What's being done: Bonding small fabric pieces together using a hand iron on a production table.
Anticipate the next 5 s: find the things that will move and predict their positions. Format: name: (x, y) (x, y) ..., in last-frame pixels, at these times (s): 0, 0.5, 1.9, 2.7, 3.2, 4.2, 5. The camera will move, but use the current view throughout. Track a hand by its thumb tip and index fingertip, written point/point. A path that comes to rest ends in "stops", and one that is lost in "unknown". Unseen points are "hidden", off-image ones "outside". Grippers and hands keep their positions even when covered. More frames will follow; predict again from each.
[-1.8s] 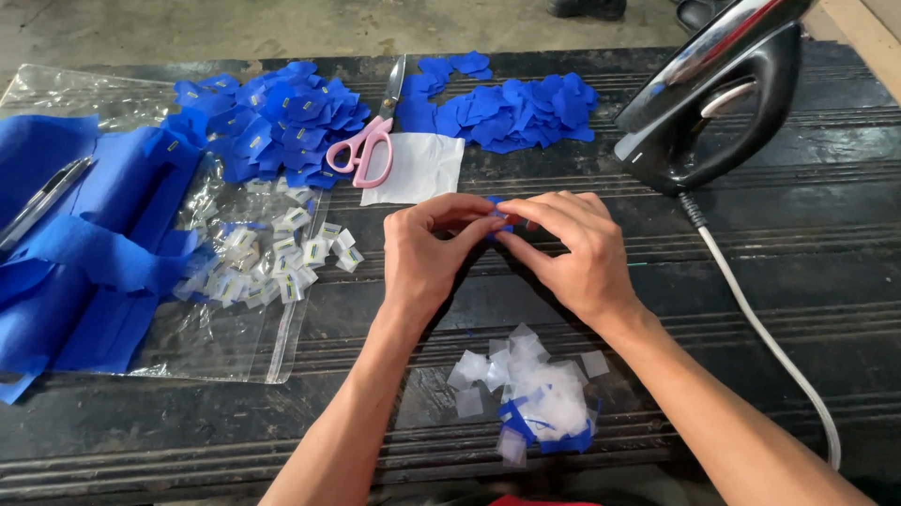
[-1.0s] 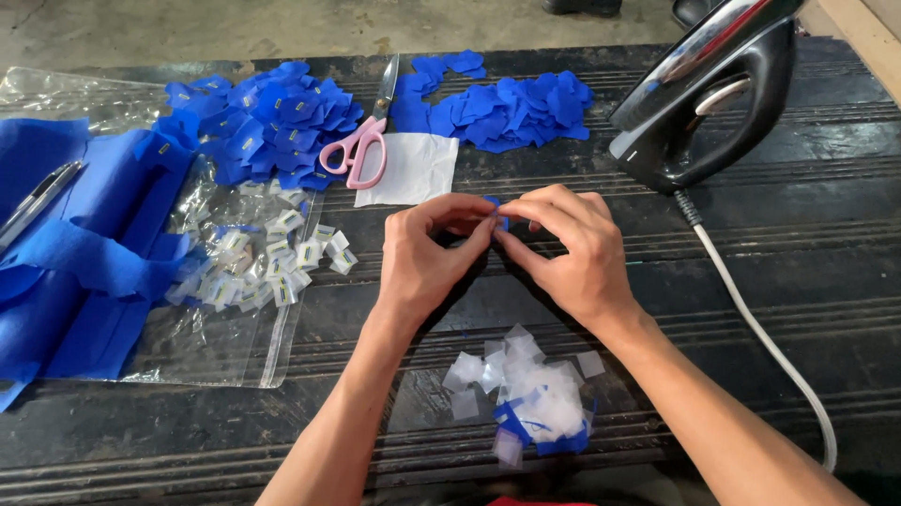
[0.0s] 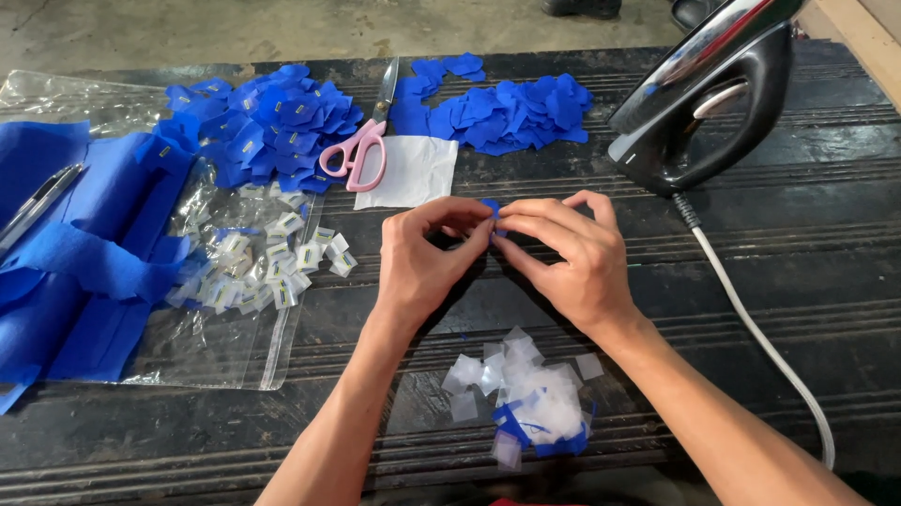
left hand: (498, 226)/(495, 214) (491, 221)/(492, 209) (480, 247)/(480, 216) stops
right hand: (493, 231)/(498, 225) (494, 231)/(499, 223) (495, 230)/(493, 209) (492, 231)/(490, 208) (493, 231)/(491, 206) stops

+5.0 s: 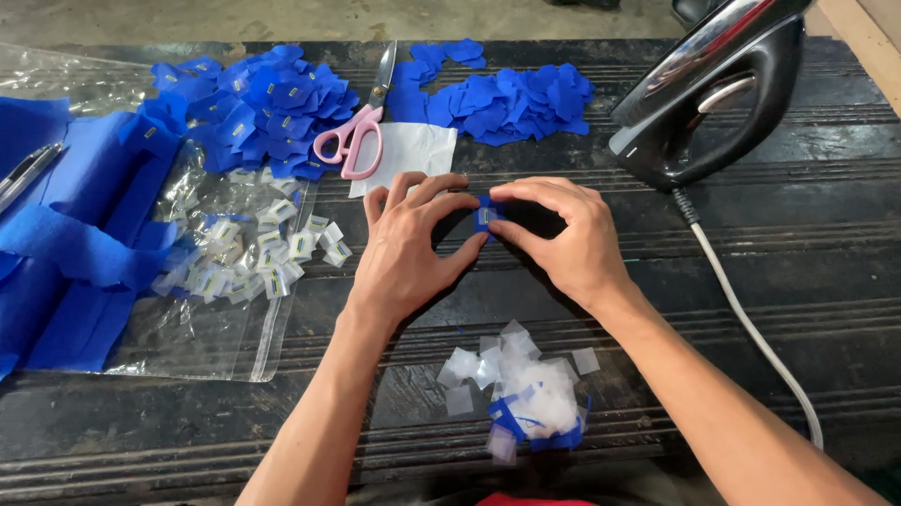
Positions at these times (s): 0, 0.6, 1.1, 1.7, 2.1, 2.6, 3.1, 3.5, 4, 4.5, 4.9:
white pressing sheet: (407, 157) (407, 157) (407, 157) (407, 157) (407, 157) (407, 157) (407, 157) (407, 157) (409, 162) (457, 178) (479, 214)
left hand: (481, 241)/(477, 209) (480, 242)/(478, 210) (480, 243)/(478, 210) (480, 242)/(477, 210) (479, 242)/(477, 209) (479, 242)/(477, 208) (479, 243)/(477, 210) (480, 236)/(476, 198) (440, 208)/(424, 177) (464, 211)/(468, 207) (443, 199)/(438, 194)
right hand: (491, 222)/(493, 193) (488, 224)/(489, 203) (488, 225)/(489, 202) (488, 223)/(491, 202) (489, 224)/(490, 203) (488, 225)/(489, 204) (489, 226)/(489, 201) (519, 193)/(520, 178) (495, 232)/(504, 200) (525, 194)/(496, 165) (540, 189)/(512, 193)

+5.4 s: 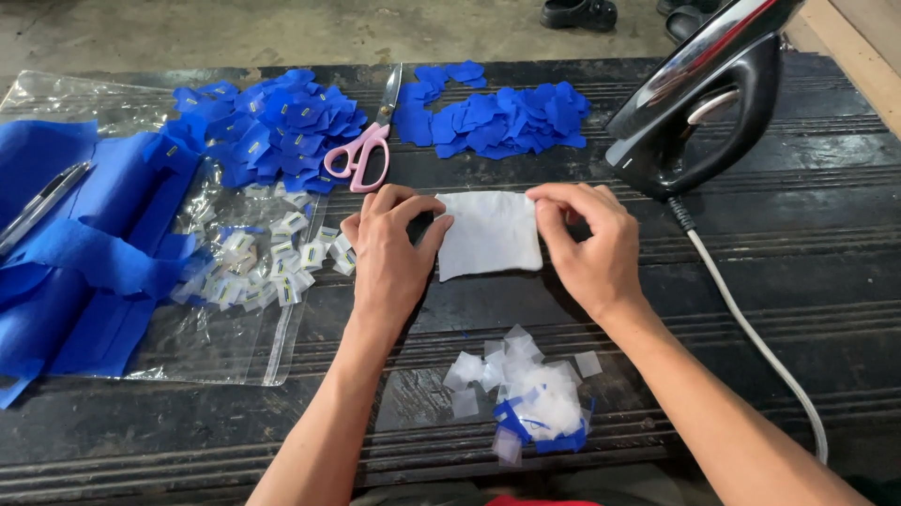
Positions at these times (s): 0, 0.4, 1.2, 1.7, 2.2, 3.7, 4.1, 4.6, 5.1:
black and chrome hand iron: (697, 104) (697, 104) (697, 104) (703, 93) (617, 103) (608, 227) (608, 226) (598, 226) (599, 230)
left hand: (452, 221)/(442, 214) (448, 222)/(438, 215) (490, 251)/(468, 216) (491, 251)/(469, 218) (491, 251)/(467, 215) (495, 258)/(464, 211) stops
right hand: (541, 200)/(530, 198) (520, 233)/(522, 211) (660, 150)/(674, 153) (740, 112)/(741, 113) (651, 77)/(669, 96) (579, 220)/(611, 180) (577, 217)/(610, 183) (568, 220)/(601, 184) (573, 223)/(601, 193)

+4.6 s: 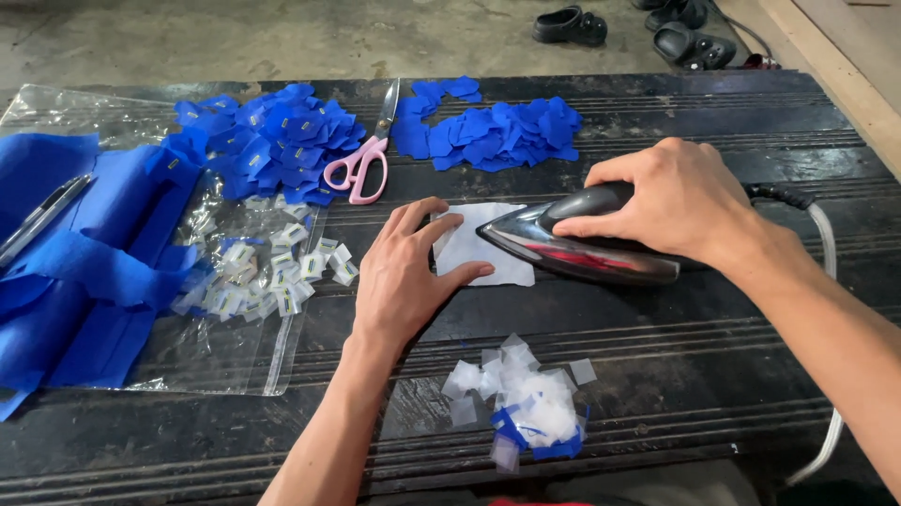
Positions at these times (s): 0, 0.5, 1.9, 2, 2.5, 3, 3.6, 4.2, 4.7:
white pressing sheet: (481, 246) (482, 245) (483, 242) (484, 242) (488, 241) (490, 241) (480, 225) (477, 212) (432, 194)
black and chrome hand iron: (591, 236) (593, 240) (663, 106) stops
left hand: (493, 268)/(459, 221) (491, 267)/(461, 221) (490, 263)/(460, 220) (492, 262)/(461, 221) (488, 268)/(474, 233) (502, 284)/(480, 237) (487, 261)/(484, 261) (460, 226)/(457, 224) (457, 219)/(430, 216)
right hand: (563, 230)/(594, 196) (568, 233)/(594, 204) (703, 89)/(692, 116) (705, 88)/(694, 117) (640, 174)/(654, 176) (531, 231)/(526, 223) (527, 226)/(520, 229) (509, 245)/(496, 233) (508, 246)/(499, 241)

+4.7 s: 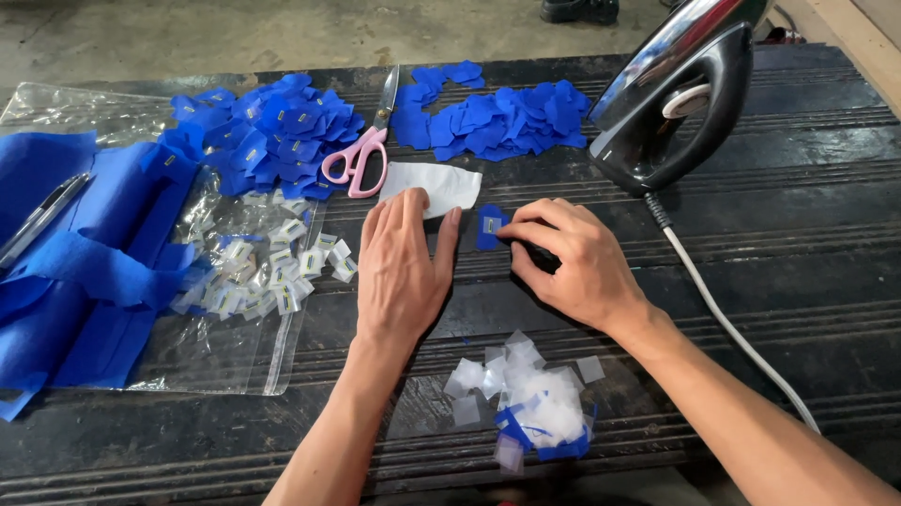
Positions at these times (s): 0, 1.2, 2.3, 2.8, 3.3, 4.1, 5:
clear label transfer film: (491, 224) (493, 227) (492, 239) (492, 238) (492, 238) (494, 240) (532, 306)
left hand: (458, 213)/(430, 210) (484, 254)/(480, 230) stops
right hand: (511, 241)/(502, 236) (515, 229)/(501, 223) (491, 243)/(503, 228) (493, 243)/(503, 230) (493, 244)/(503, 230) (499, 237)/(505, 235) (536, 307)/(547, 291)

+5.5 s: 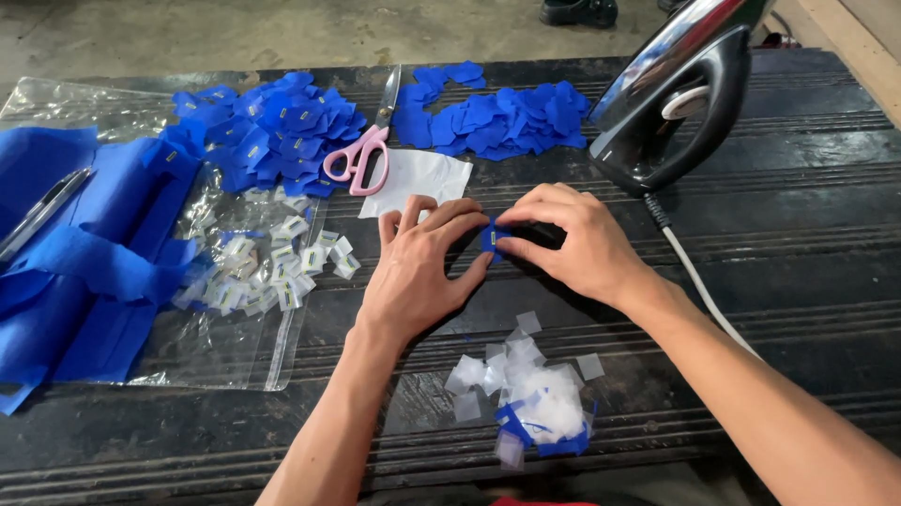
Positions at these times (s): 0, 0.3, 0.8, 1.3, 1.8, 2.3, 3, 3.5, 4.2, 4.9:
small blue fabric piece: (493, 239) (492, 242) (493, 241) (492, 242) (494, 240) (499, 215) (503, 222) (498, 219) stops
left hand: (487, 258)/(486, 226) (486, 259)/(485, 227) (485, 258)/(484, 226) (485, 259)/(485, 227) (484, 257)/(489, 215) (486, 233)/(478, 185) (489, 242)/(479, 192) (485, 237)/(475, 190) (477, 233)/(462, 187) (483, 239)/(470, 190)
right hand: (498, 238)/(497, 222) (496, 232)/(496, 224) (496, 223)/(498, 223) (494, 235)/(497, 223) (495, 235)/(497, 224) (497, 217)/(501, 187) (498, 231)/(505, 184) (504, 213)/(507, 182) (508, 217)/(519, 166) (500, 236)/(509, 174)

